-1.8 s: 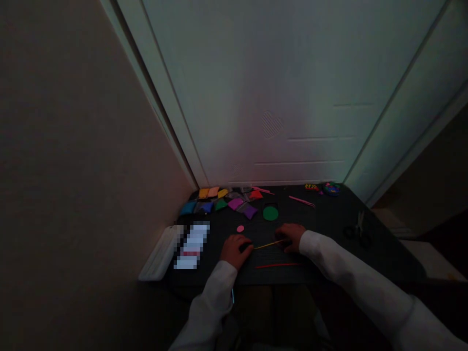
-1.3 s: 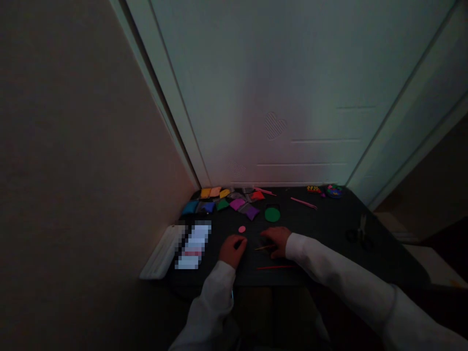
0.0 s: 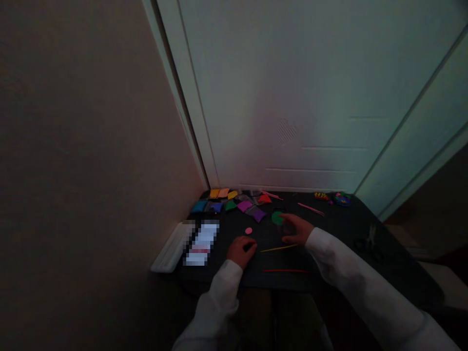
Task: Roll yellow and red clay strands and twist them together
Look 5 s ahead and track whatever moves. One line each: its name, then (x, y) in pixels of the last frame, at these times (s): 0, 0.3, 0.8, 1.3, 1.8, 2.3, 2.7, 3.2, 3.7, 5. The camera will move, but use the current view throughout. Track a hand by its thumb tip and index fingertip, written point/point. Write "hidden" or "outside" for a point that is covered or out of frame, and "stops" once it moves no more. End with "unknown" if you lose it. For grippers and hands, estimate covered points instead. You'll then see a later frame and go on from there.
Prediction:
yellow clay strand: (279, 249) (283, 248) (284, 248) (282, 250) (284, 249) (283, 251) (285, 251) (287, 253) (285, 255) (284, 257)
clear plastic protractor: (282, 226) (318, 236) (323, 237) stops
left hand: (256, 245)/(256, 243) (264, 252)/(263, 246) (264, 251)/(266, 248) (264, 252)/(266, 250) (264, 251)/(266, 249) (265, 255)/(266, 248) (270, 253)/(271, 249) (272, 254)/(272, 252) (270, 258)/(271, 253) (268, 272)/(269, 269)
right hand: (286, 243)/(281, 219) (317, 243)/(315, 228) (305, 249)/(302, 242) (302, 247)/(300, 244) (306, 249)/(303, 247) (305, 253)/(303, 249) (301, 254)/(299, 251) (305, 254)/(302, 252) (305, 258)/(302, 253) (306, 275)/(304, 269)

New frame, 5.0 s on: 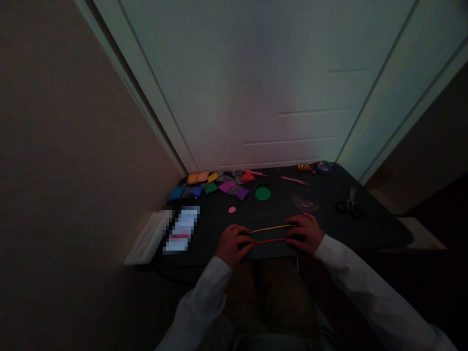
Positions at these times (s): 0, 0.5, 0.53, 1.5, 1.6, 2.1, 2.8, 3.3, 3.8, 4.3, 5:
yellow clay strand: (268, 228) (268, 228) (268, 228) (268, 229) (272, 227) (269, 226) (272, 217) stops
clear plastic protractor: (305, 204) (305, 204) (305, 204) (305, 204) (305, 204) (305, 204) (305, 204) (305, 204) (305, 204) (303, 203) (289, 202)
left hand: (253, 245)/(254, 242) (251, 240)/(252, 238) (251, 240)/(252, 237) (252, 233)/(254, 229) (254, 231)/(254, 227) (256, 229)/(256, 228) (258, 221)/(260, 219) (256, 220)/(257, 220) (256, 220)/(258, 218) (251, 214)/(253, 214) (234, 210)/(237, 209)
right hand: (290, 241)/(288, 236) (288, 234)/(286, 232) (288, 234)/(286, 232) (285, 227)/(283, 224) (288, 224)/(285, 221) (286, 224)/(284, 222) (288, 218)/(285, 214) (293, 219)/(291, 215) (294, 218)/(292, 216) (302, 208)/(302, 202) (289, 213)/(288, 198)

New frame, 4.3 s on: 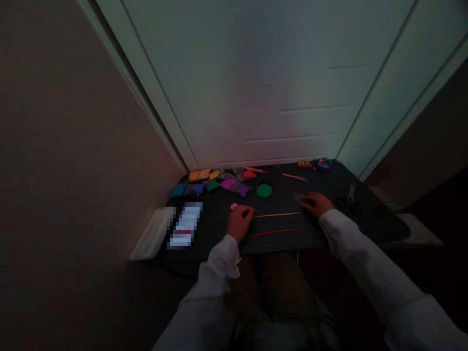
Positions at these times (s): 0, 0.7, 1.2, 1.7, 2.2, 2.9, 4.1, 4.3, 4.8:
yellow clay strand: (277, 214) (277, 214) (266, 216) (265, 216) (265, 215) (264, 214) (262, 219) (263, 216) (271, 214)
clear plastic protractor: (303, 199) (289, 199) (261, 212) (258, 213) (258, 212) (258, 210) (256, 218) (256, 211) (273, 212)
left hand: (253, 211)/(254, 210) (236, 206)/(239, 206) stops
right hand: (302, 204)/(303, 199) (290, 209)/(289, 195) (265, 225)/(261, 210) (266, 225)/(259, 213) (265, 224)/(260, 215) (263, 226)/(259, 208) (261, 229)/(258, 211) (260, 225)/(258, 206) (279, 221)/(275, 202)

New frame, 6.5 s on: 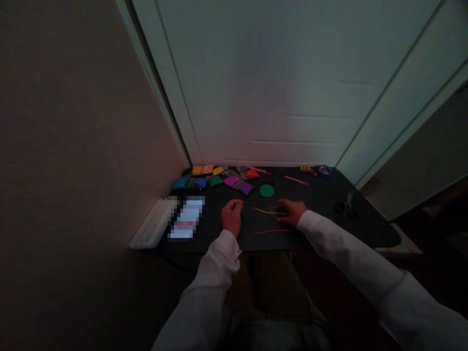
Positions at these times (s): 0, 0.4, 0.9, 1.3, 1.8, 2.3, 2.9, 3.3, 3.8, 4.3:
yellow clay strand: (274, 213) (275, 214) (276, 213) (276, 213) (275, 213) (262, 214) (262, 215) (273, 214) stops
clear plastic protractor: (277, 209) (278, 209) (286, 212) (287, 213) (280, 207) (262, 215) (263, 206) (277, 211) (279, 206) (306, 203)
right hand: (280, 223)/(278, 206) (281, 219)/(280, 202) (290, 224)/(287, 207) (289, 223)/(287, 206) (282, 217)/(281, 200) (262, 223)/(260, 206) (266, 217)/(265, 199) (278, 223)/(275, 205) (281, 216)/(280, 199) (306, 210)/(306, 201)

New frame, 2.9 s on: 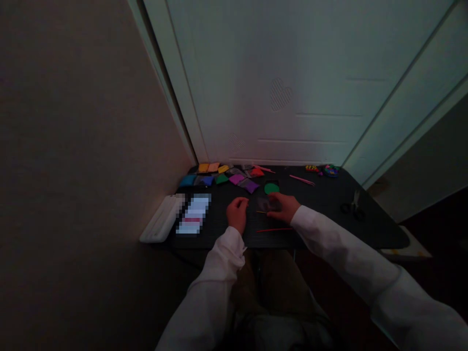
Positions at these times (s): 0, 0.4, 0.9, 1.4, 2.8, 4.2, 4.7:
yellow clay strand: (266, 213) (277, 212) (279, 213) (279, 213) (276, 209) (273, 218) (271, 218)
clear plastic protractor: (267, 204) (281, 209) (283, 204) (310, 202) stops
left hand: (246, 200)/(248, 201) (246, 200)/(248, 201) (246, 200)/(249, 201) (250, 201)/(251, 201) (259, 212)/(261, 212) (257, 235)/(259, 230) (256, 236)/(258, 229)
right hand: (270, 215)/(268, 196) (282, 221)/(279, 203) (285, 214)/(284, 197) (310, 208)/(310, 199) (295, 214)/(291, 213) (292, 217)/(288, 216) (289, 215)/(286, 214)

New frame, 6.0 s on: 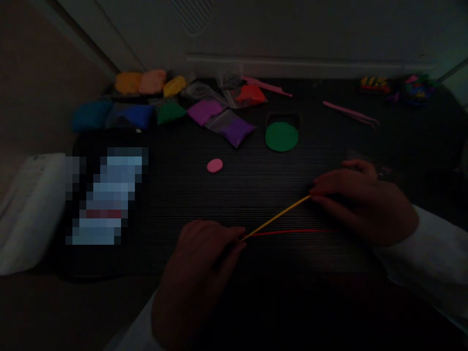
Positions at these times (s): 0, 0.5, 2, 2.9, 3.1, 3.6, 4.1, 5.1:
red clay strand: (287, 231) (287, 231) (283, 231) (280, 229) (279, 229) (281, 229) (271, 230) hidden
right hand: (322, 201)/(313, 196) (322, 199)/(314, 193) (325, 232)/(313, 227) (326, 229)/(315, 225) (326, 230)/(315, 225) (317, 203)/(306, 193) (294, 242)/(280, 231) (263, 253)/(249, 242)

